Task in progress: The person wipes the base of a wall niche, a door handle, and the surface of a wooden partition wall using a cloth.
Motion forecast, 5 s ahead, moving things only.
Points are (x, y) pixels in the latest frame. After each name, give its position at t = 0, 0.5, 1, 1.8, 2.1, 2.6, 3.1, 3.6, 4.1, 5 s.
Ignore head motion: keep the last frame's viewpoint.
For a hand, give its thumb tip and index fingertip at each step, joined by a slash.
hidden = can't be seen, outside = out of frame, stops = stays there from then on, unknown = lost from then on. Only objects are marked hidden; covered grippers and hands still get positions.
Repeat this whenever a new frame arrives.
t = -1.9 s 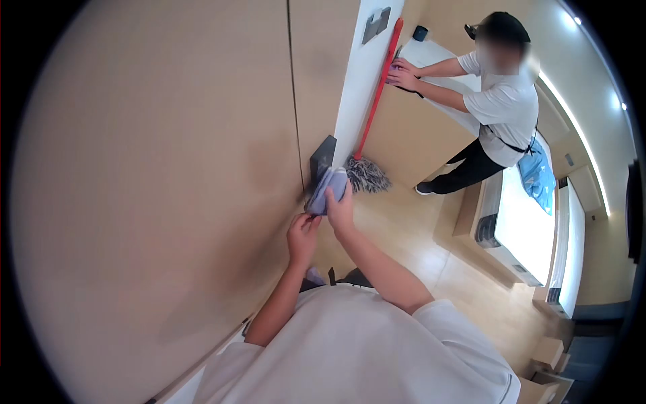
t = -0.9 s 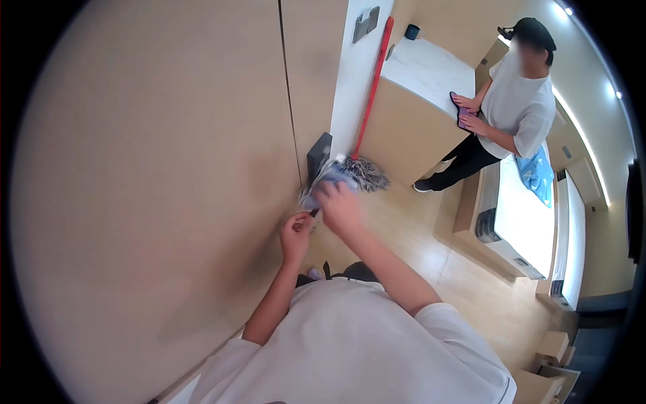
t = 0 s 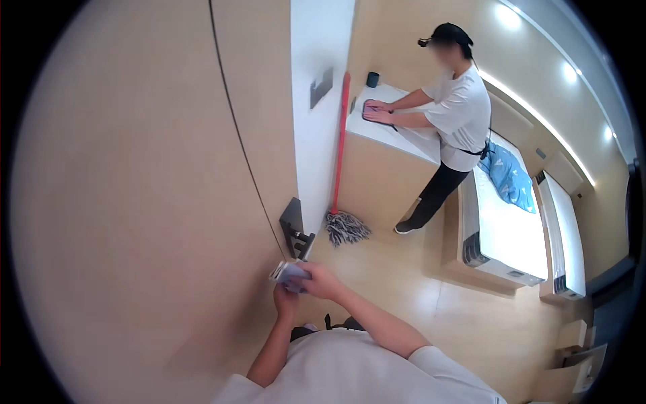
blue-purple patterned cloth: (290, 275) (295, 239) (310, 259) (455, 322) (471, 331) (503, 325) (527, 354) (534, 384) (550, 385) (559, 393)
left hand: (289, 277)/(291, 272) (290, 268)/(300, 269) (293, 279)/(293, 280) (460, 322)/(459, 308) (478, 327)/(475, 315) (506, 322)/(507, 320) (531, 350)/(538, 347) (540, 374)/(542, 374) (554, 379)/(555, 381) (561, 395)/(561, 394)
right hand: (297, 277)/(293, 268) (298, 258)/(288, 247) (310, 261)/(307, 256) (465, 320)/(452, 310) (485, 329)/(475, 320) (506, 325)/(506, 324) (523, 355)/(525, 359) (532, 388)/(532, 391) (544, 392)/(544, 393) (558, 397)/(558, 397)

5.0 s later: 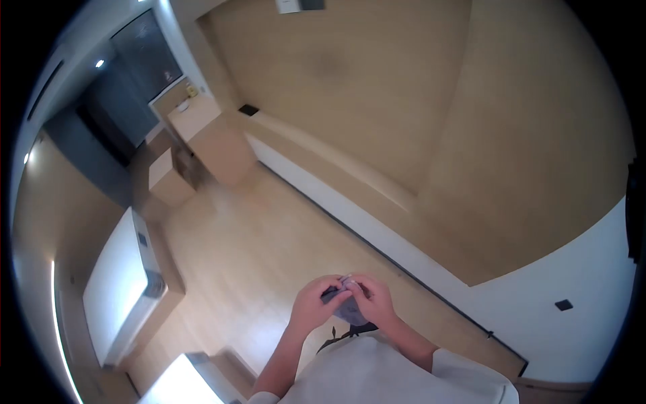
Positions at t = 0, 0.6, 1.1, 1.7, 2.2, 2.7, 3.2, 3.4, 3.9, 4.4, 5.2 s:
blue-purple patterned cloth: (347, 302) (350, 206) (328, 187) (332, 145) (330, 150) (349, 161) (392, 191) (394, 189) (387, 183) (335, 152) (278, 123)
left hand: (345, 293)/(340, 288) (352, 198)/(356, 189) (321, 166)/(325, 162) (308, 142)/(314, 140) (319, 161)/(331, 147) (335, 166)/(349, 157) (385, 198)/(399, 187) (388, 201)/(400, 190) (376, 187)/(390, 181) (325, 153)/(337, 146) (268, 129)/(278, 119)
right hand: (349, 287)/(347, 282) (361, 194)/(364, 185) (332, 207)/(339, 205) (341, 167)/(342, 154) (326, 157)/(336, 147) (344, 175)/(357, 163) (387, 203)/(404, 193) (388, 198)/(403, 188) (382, 196)/(395, 190) (329, 163)/(341, 157) (275, 131)/(281, 124)

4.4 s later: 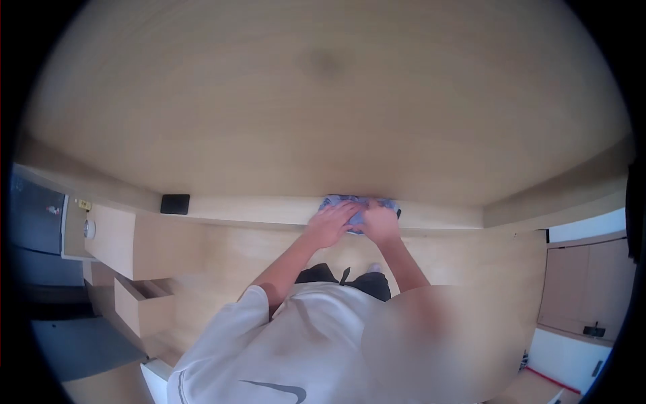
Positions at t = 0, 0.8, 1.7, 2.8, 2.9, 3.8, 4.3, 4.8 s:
blue-purple patterned cloth: (358, 212) (227, 207) (265, 204) (281, 44) (266, 35) (285, 178) (270, 205) (269, 214)
left hand: (353, 227)/(359, 206) (223, 226)/(221, 201) (247, 200)/(243, 180) (209, 34)/(217, 35) (211, 31)/(217, 35) (264, 185)/(261, 194) (249, 203)/(246, 194) (259, 203)/(274, 204)
right hand: (358, 230)/(366, 211) (232, 219)/(231, 204) (298, 212)/(287, 200) (368, 37)/(384, 25) (337, 21)/outside (314, 189)/(306, 181) (287, 212)/(289, 199) (281, 252)/(281, 240)

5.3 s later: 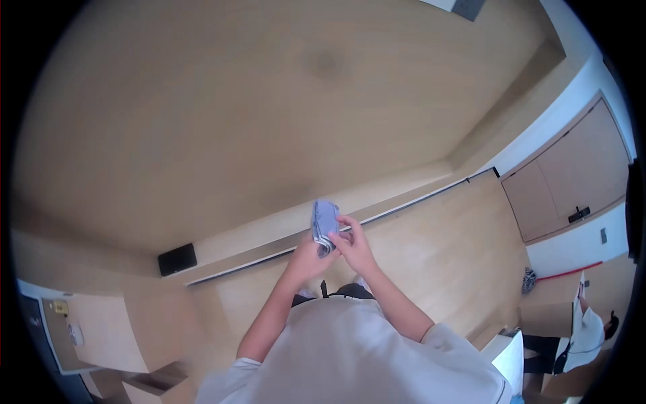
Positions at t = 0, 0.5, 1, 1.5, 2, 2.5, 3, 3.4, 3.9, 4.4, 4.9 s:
blue-purple patterned cloth: (325, 225) (326, 234) (301, 250) (279, 261) (279, 228) (282, 226) (290, 223) (290, 224) (300, 220) (331, 215) (337, 206)
left hand: (340, 250)/(338, 230) (323, 243)/(328, 241) (273, 241)/(276, 236) (225, 246)/(223, 245) (279, 246)/(272, 228) (284, 253)/(271, 224) (288, 248)/(280, 223) (283, 248)/(283, 227) (290, 243)/(293, 223) (322, 235)/(326, 211) (341, 224)/(336, 206)
right hand: (332, 235)/(338, 218) (327, 253)/(337, 229) (334, 259)/(326, 246) (328, 246)/(328, 241) (295, 249)/(282, 221) (299, 238)/(284, 217) (307, 232)/(291, 218) (307, 230)/(293, 220) (309, 230)/(301, 217) (340, 213)/(353, 214) (346, 202)/(351, 198)

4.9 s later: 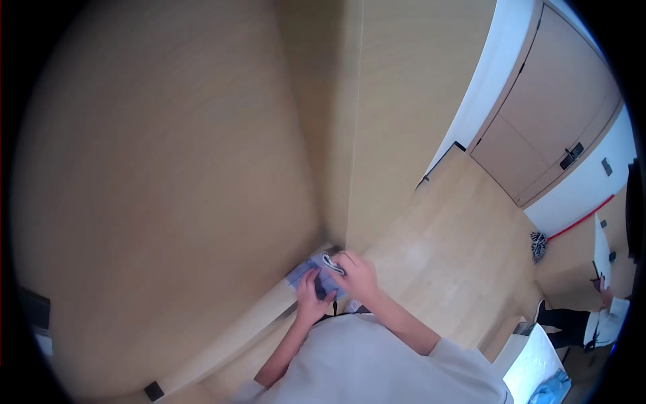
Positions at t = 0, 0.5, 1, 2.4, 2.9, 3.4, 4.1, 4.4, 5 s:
blue-purple patterned cloth: (319, 274) (332, 244) (325, 250) (359, 176) (331, 221) (327, 231) (279, 299) (293, 306) (307, 289)
left hand: (333, 291)/(318, 270) (345, 267)/(338, 253) (319, 270)/(312, 241) (403, 203)/(388, 161) (354, 240)/(341, 216) (340, 252)/(334, 238) (286, 312)/(283, 295) (278, 332)/(269, 323) (352, 342)/(331, 308)
right hand: (330, 270)/(335, 262) (344, 260)/(345, 251) (336, 256)/(338, 251) (365, 210)/(356, 171) (338, 244)/(326, 225) (339, 241)/(335, 219) (287, 284)/(286, 275) (316, 273)/(305, 278) (331, 259)/(312, 246)

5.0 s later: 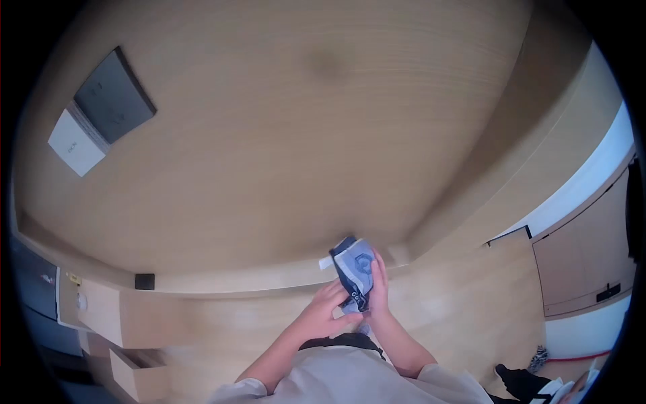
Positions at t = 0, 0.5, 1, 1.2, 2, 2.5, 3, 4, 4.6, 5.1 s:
blue-purple patterned cloth: (353, 271) (403, 202) (214, 242) (289, 221) (199, 229) (252, 257) (288, 270) (284, 267) (246, 298) (258, 323)
left hand: (360, 316)/(361, 288) (186, 240)/(168, 225) (174, 237)/(161, 221) (173, 239)/(160, 224) (186, 256)/(165, 248) (245, 296)/(231, 284) (233, 291)/(215, 273) (205, 281)/(192, 262) (205, 294)/(218, 287) (225, 296)/(242, 307)
right hand: (377, 261)/(371, 247) (401, 194)/(427, 184) (203, 256)/(183, 251) (265, 225)/(256, 222) (193, 247)/(172, 240) (250, 274)/(233, 272) (281, 283)/(274, 262) (279, 283)/(266, 253) (240, 295)/(243, 270) (247, 317)/(266, 318)

